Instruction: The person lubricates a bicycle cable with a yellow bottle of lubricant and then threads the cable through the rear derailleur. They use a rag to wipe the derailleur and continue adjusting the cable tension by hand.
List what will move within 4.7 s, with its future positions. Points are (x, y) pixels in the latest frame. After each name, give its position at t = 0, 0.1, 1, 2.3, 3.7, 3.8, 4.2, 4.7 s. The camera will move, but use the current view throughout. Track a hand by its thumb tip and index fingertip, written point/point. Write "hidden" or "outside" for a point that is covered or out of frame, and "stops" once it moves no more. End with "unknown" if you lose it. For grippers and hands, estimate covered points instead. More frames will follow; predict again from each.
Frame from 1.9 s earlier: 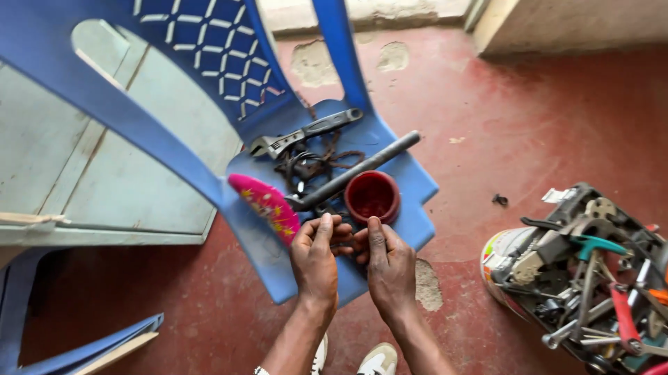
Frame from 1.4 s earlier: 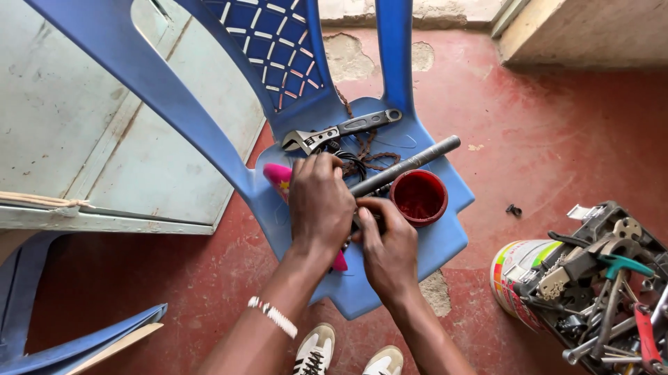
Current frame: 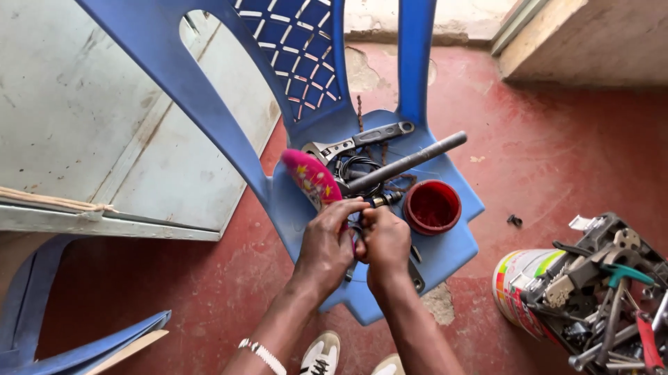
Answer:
left hand: (349, 228)/(369, 203) (362, 217)/(372, 197) unknown
right hand: (369, 214)/(362, 226) (385, 201)/(383, 217) unknown

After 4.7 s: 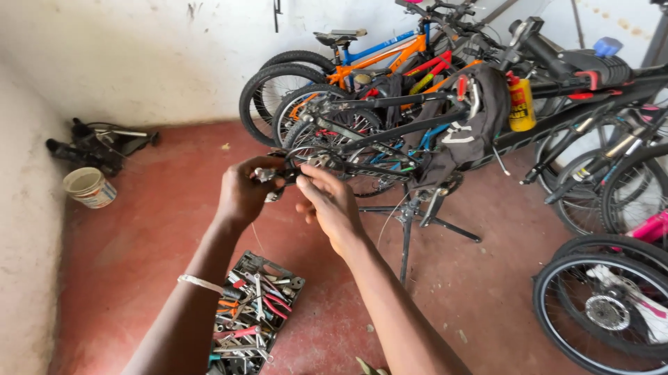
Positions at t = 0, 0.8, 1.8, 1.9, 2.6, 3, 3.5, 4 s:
small silver wrench: hidden hidden hidden (261, 334) (191, 252) hidden hidden hidden
thin silver gear cable: (306, 162) (300, 171) (252, 242) (254, 238) (199, 167) (235, 186) (249, 196) (271, 169)
black cable housing: hidden hidden (323, 246) (314, 238) (283, 213) (296, 224) (294, 221) (289, 202)
left hand: (287, 181)/(283, 162) (278, 182)/(271, 173) (232, 288)/(261, 286) (232, 289)/(266, 289) (184, 203)/(203, 202) (222, 210)/(241, 207) (240, 219)/(255, 214) (277, 182)/(266, 166)
right hand: (297, 179)/(300, 170) (362, 166)/(348, 163) (326, 232)/(327, 233) (314, 217)/(319, 227) (315, 190)/(307, 195) (336, 175)/(330, 177) (339, 172)/(328, 176) (326, 175)/(309, 177)

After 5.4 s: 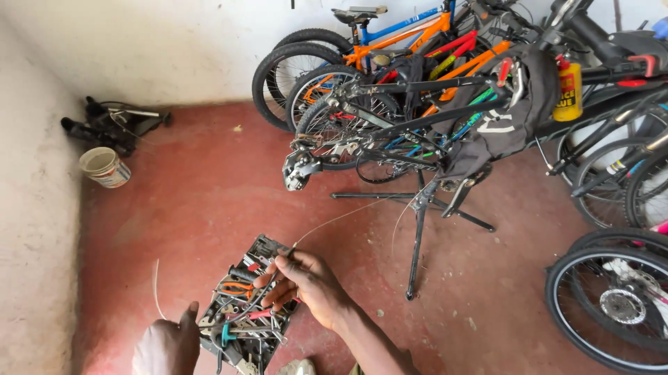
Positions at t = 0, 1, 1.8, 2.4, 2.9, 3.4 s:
yellow lubricant bottle with red cap: (568, 90) (568, 90) (611, 90) (477, 225) (422, 293) (463, 269)
small silver wrench: hidden (413, 260) (405, 287) (398, 309) (392, 272) (387, 246)
thin silver gear cable: (318, 226) (411, 186) (416, 198) (415, 221) (384, 242) (412, 254)
black cable housing: (266, 290) (388, 274) hidden hidden (404, 306) hidden
left hand: (193, 302)/(176, 341) (402, 209)/(414, 220) (405, 230)/(419, 229) (402, 241)/(418, 260) (396, 262)/(402, 252) (398, 197)/(405, 202)
right hand: (277, 258)/(271, 272) (503, 190)/(493, 196) (601, 105)/(610, 100) (493, 223)/(490, 224) (439, 296)/(421, 312) (471, 270)/(476, 278)

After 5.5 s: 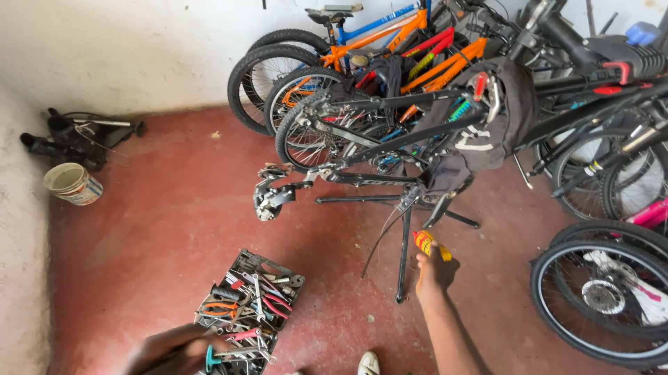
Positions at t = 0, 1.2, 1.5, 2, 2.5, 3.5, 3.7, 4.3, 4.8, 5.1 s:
yellow lubricant bottle with red cap: (431, 246) (440, 270) (443, 279) (419, 235) (416, 218) (419, 224) (419, 225) (431, 272) (492, 357) outside
small silver wrench: hidden (350, 267) (374, 258) (357, 282) hidden hidden hidden hidden hidden outside
thin silver gear cable: hidden (372, 312) (377, 293) (368, 274) (402, 287) (385, 290) (399, 283) (380, 321) (425, 334) outside
black cable housing: (376, 248) (367, 201) (394, 209) (388, 212) (390, 206) (392, 208) (392, 207) hidden hidden hidden
left hand: (202, 362)/(211, 330) (364, 222)/(374, 223) (391, 238)/(399, 238) (382, 246)/(389, 244) (392, 238)/(390, 233) (396, 248)/(394, 239) (397, 247)/(394, 243) (400, 291)/(398, 291) (449, 364)/(444, 354) outside

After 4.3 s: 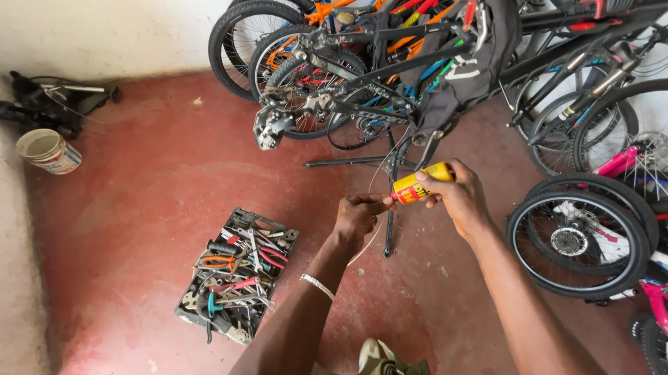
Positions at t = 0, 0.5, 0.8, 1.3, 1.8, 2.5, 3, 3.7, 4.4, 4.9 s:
yellow lubricant bottle with red cap: (421, 183) (465, 234) (512, 281) (568, 358) outside outside outside (527, 358) (407, 216) (459, 154)
small silver wrench: hidden hidden (459, 357) hidden hidden outside outside outside (363, 249) hidden
thin silver gear cable: (376, 227) (416, 234) (454, 285) outside outside outside outside outside (372, 155) (408, 101)
left hand: (394, 200)/(391, 201) (437, 256)/(432, 252) (484, 313)/(475, 303) outside outside outside outside outside (387, 194)/(389, 191) (441, 129)/(435, 130)
right hand: (417, 175)/(429, 176) (471, 239)/(481, 229) (527, 299)/(533, 280) outside/(602, 368) outside outside outside outside/(553, 367) (429, 229)/(421, 216) (468, 155)/(465, 139)

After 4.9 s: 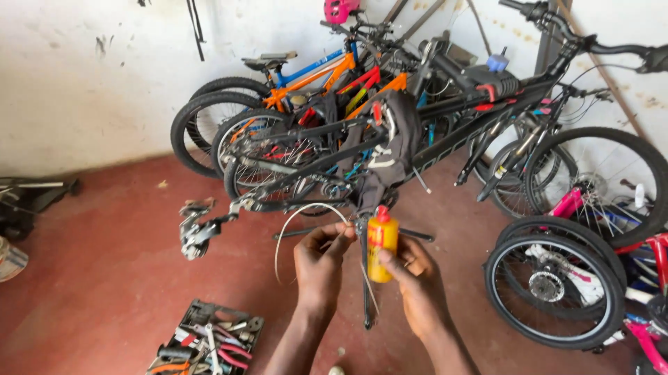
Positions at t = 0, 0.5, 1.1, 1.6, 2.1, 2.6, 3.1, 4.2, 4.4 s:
yellow lubricant bottle with red cap: (382, 246) (455, 114) (427, 68) (446, 70) (427, 67) (428, 69) (428, 69) hidden hidden
thin silver gear cable: (318, 205) (365, 128) (349, 129) (338, 139) (335, 150) (327, 160) (312, 183) (156, 339) (149, 331)
black cable housing: hidden (330, 211) (330, 211) (330, 211) (330, 211) (330, 211) hidden (311, 239) (269, 262)
left hand: (353, 229)/(350, 229) (415, 139)/(414, 141) (392, 139)/(392, 139) (378, 148)/(378, 148) (377, 157)/(377, 158) (373, 167)/(373, 168) (347, 190)/(344, 193) outside outside
right hand: (381, 255)/(381, 235) (457, 106)/(463, 102) (425, 81)/(429, 65) (456, 60)/(461, 43) (417, 73)/(435, 34) (448, 98)/(446, 105) (428, 184)/(421, 192) (297, 253)/(295, 254) (245, 278)/(247, 280)

